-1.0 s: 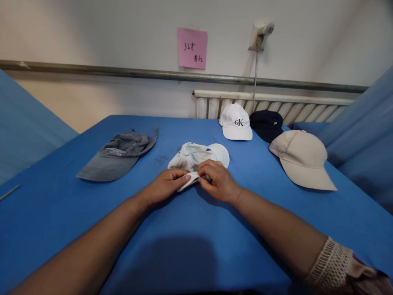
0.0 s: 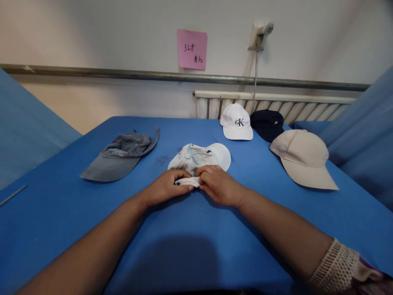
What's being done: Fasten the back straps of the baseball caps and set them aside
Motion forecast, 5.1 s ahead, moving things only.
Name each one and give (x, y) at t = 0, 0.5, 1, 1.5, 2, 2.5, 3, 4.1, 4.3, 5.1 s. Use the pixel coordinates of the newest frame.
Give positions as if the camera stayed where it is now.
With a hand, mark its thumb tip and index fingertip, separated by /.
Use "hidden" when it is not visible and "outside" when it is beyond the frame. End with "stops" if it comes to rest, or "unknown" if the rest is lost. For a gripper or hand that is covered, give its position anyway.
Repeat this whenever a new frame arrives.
pale blue cap with polo logo: (199, 160) (198, 160) (198, 160) (199, 160) (199, 158) (196, 159) (194, 155) (198, 156) (204, 160) (209, 163)
left hand: (195, 186)/(195, 184) (193, 188)/(197, 187) (192, 176)/(184, 186) (196, 174)/(184, 185) (195, 176)/(194, 179) (192, 187)/(196, 185) (190, 176)/(193, 172) (188, 182)/(197, 171) (187, 181)/(192, 168) (194, 180)/(190, 183)
right hand: (202, 185)/(201, 187) (197, 189)/(202, 186) (202, 182)/(205, 178) (203, 174)/(203, 176) (203, 178)/(204, 181) (199, 190)/(202, 185) (206, 173)/(201, 171) (215, 170)/(213, 174) (225, 169)/(223, 173) (219, 175)/(225, 180)

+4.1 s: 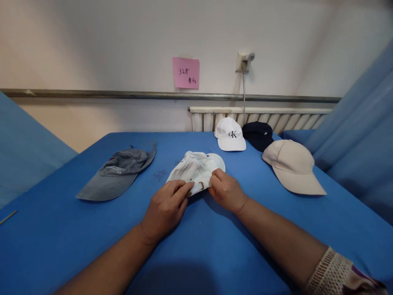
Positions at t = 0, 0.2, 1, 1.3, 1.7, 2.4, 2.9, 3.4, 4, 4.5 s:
pale blue cap with polo logo: (196, 170) (202, 174) (206, 177) (209, 180) (210, 183) (206, 183) (206, 188) (208, 191) (208, 195) (210, 197)
left hand: (187, 197)/(196, 185) (186, 196)/(190, 182) (193, 194)/(189, 197) (202, 205)/(201, 210) (196, 186)/(193, 188) (182, 183)/(179, 179) (187, 182)/(186, 185) (193, 187)/(194, 188) (177, 189)/(176, 192) (183, 192)/(181, 196)
right hand: (213, 183)/(211, 187) (222, 181)/(221, 185) (217, 188)/(223, 192) (216, 182)/(216, 176) (221, 179)/(219, 178) (223, 183)/(224, 186) (215, 198)/(211, 190) (219, 185)/(217, 185) (232, 180)/(232, 184) (229, 182)/(229, 186)

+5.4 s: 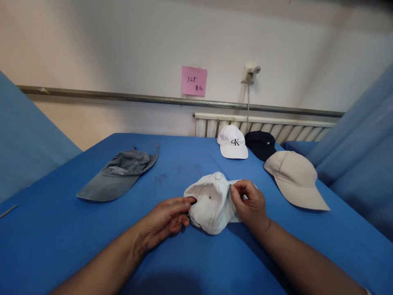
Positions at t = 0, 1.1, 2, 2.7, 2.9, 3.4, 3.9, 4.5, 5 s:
pale blue cap with polo logo: (213, 203) (207, 197) (206, 175) (247, 174) (254, 167) (255, 167) (256, 170) (257, 171) (258, 173)
left hand: (193, 204)/(195, 200) (169, 185)/(171, 181) (189, 185)/(190, 178) (232, 170)/(224, 161) (238, 160)/(233, 151) (242, 166)/(237, 161) (243, 172)/(240, 166) (240, 177)/(240, 169) (217, 187)/(220, 181)
right hand: (233, 188)/(233, 191) (234, 184)/(234, 186) (228, 185)/(227, 180) (270, 189)/(270, 186) (273, 188)/(276, 184) (274, 189)/(278, 186) (271, 191)/(278, 189) (277, 195)/(282, 191) (226, 195)/(225, 192)

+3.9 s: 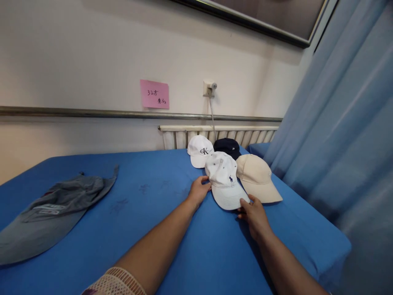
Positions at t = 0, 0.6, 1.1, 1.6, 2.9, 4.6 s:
gray cap with white lettering: (52, 213) (52, 213) (52, 213) hidden (141, 189) (148, 197)
left hand: (214, 183)/(211, 178) (212, 189)/(212, 181) (189, 205)/(191, 198) unknown
right hand: (239, 198)/(246, 194) (244, 201)/(249, 195) (196, 214)/(195, 210) (166, 235)/(161, 235) (189, 202)/(188, 200) (187, 205)/(183, 202)

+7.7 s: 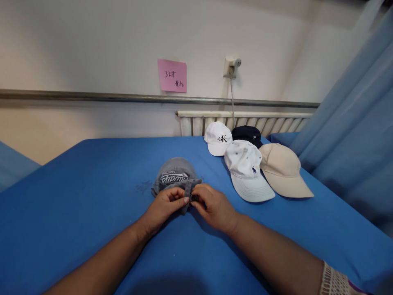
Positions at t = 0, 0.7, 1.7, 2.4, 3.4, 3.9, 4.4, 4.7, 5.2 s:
left hand: (191, 199)/(187, 202) (191, 198)/(189, 203) (186, 193)/(180, 204) (191, 198)/(187, 207) (190, 198)/(192, 193) (184, 188)/(185, 183) (193, 203)/(193, 189) (193, 204)/(194, 201) (188, 201)/(192, 196)
right hand: (194, 203)/(190, 200) (195, 202)/(190, 198) (195, 201)/(193, 193) (193, 206)/(189, 199) (196, 200)/(196, 192) (206, 183)/(208, 185) (199, 193)/(201, 193) (195, 200)/(196, 201) (202, 187)/(204, 190)

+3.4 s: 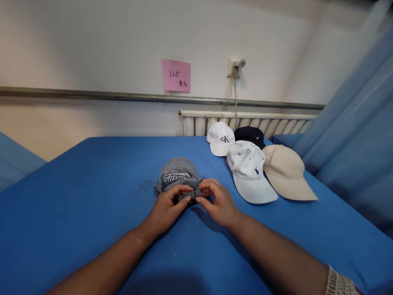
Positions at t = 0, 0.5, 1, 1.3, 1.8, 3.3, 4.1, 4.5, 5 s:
left hand: (193, 198)/(194, 192) (187, 188)/(188, 183) (195, 202)/(195, 188) (195, 204)/(196, 200) (191, 201)/(194, 195) (190, 194)/(185, 200) (189, 192)/(187, 194) (190, 197)/(187, 196) (190, 198)/(186, 204)
right hand: (198, 200)/(198, 192) (209, 183)/(210, 185) (202, 193)/(203, 193) (198, 200)/(198, 200) (204, 187)/(207, 190) (194, 207)/(192, 199) stops

